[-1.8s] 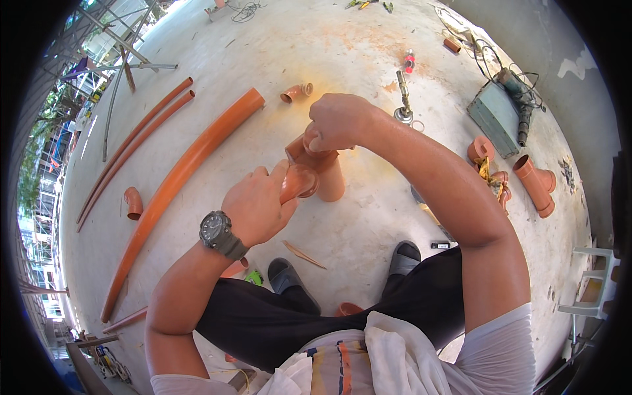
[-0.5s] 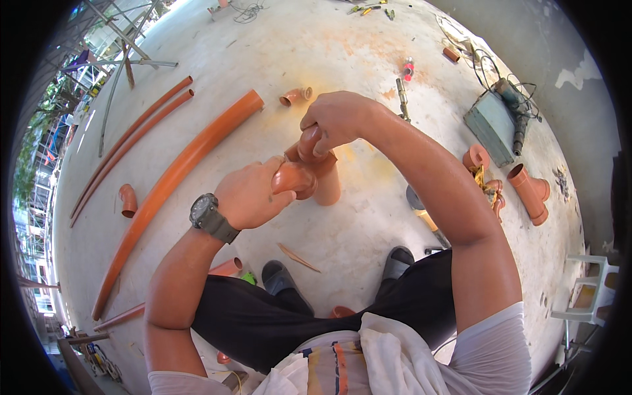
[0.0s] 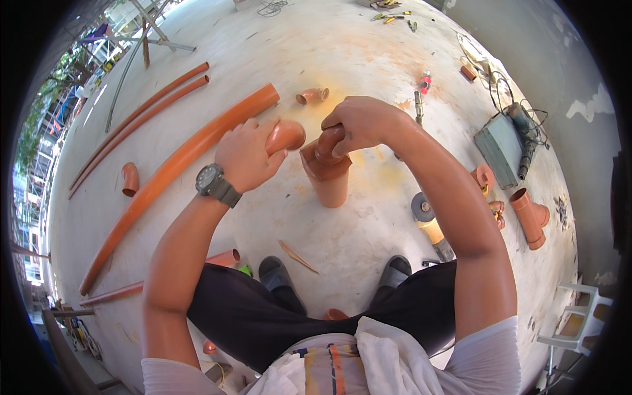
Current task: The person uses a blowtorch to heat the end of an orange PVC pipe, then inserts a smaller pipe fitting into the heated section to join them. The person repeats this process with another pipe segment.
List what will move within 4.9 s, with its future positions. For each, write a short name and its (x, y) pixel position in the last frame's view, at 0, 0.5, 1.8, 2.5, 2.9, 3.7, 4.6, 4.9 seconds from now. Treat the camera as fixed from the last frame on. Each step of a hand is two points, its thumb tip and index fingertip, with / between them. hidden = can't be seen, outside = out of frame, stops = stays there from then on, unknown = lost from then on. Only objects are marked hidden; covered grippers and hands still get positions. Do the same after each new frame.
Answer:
orange PVC elbow fitting: (284, 137) (298, 130) (298, 133) (300, 126) (301, 128) (282, 135) (292, 140) (288, 139)
left hand: (279, 151)/(275, 117) (295, 143)/(298, 116) (298, 147)/(301, 127) (303, 138)/(301, 118) (304, 138)/(308, 126) (284, 146)/(281, 120) (291, 152)/(293, 136) (290, 150)/(290, 130)

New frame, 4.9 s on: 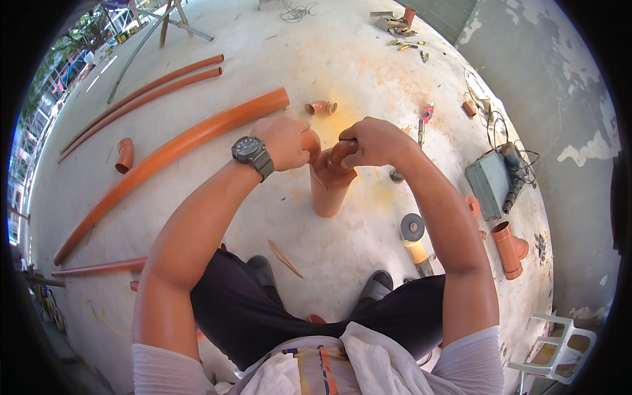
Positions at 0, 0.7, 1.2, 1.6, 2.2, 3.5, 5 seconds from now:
orange PVC elbow fitting: (309, 142) (286, 175) (314, 239) (328, 270) (328, 270) (328, 270) hidden
wide orange PVC pipe with inserted elbow: (331, 183) (336, 182) (333, 182) (333, 181) (331, 183) hidden outside
left hand: (304, 154)/(305, 135) (273, 177)/(260, 169) (335, 273)/(333, 260) (333, 249)/(307, 221) (349, 215)/(312, 191) (64, 99)/(81, 39) outside

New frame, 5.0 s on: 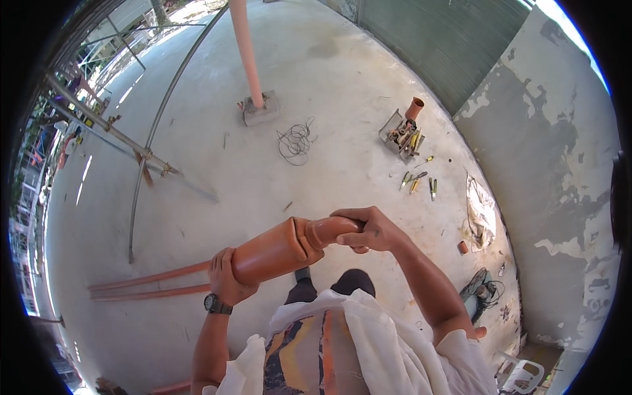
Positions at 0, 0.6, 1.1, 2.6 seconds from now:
wide orange PVC pipe with inserted elbow: (281, 249) (322, 109) (330, 49) outside
left hand: (253, 278)/(232, 247) (292, 151)/(280, 119) (312, 76)/(302, 58) (309, 5)/outside
right hand: (338, 239)/(331, 225) (365, 84)/(359, 89) (361, 32)/(357, 38) outside

